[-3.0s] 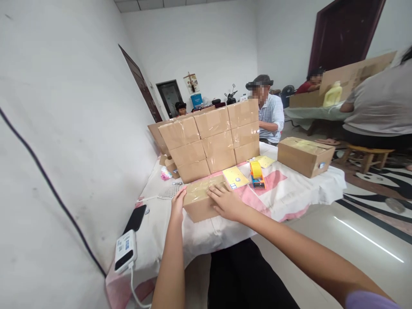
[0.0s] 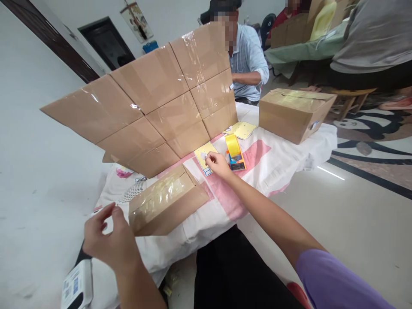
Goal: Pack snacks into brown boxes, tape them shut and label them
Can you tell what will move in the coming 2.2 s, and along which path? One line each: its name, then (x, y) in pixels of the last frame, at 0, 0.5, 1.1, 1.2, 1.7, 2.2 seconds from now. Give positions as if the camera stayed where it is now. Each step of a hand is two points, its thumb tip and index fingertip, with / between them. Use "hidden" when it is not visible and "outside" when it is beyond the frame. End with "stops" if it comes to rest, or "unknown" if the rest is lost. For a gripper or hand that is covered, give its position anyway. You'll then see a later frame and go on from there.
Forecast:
left hand: (117, 207)/(112, 200) (204, 166)/(201, 166) (201, 162)/(200, 165) (200, 162)/(199, 166) (198, 160)/(199, 157) (178, 161)/(170, 158)
right hand: (205, 158)/(208, 164) (204, 163)/(205, 168) (208, 156)/(204, 159) (209, 155)/(204, 153) (208, 158)/(204, 154) unknown

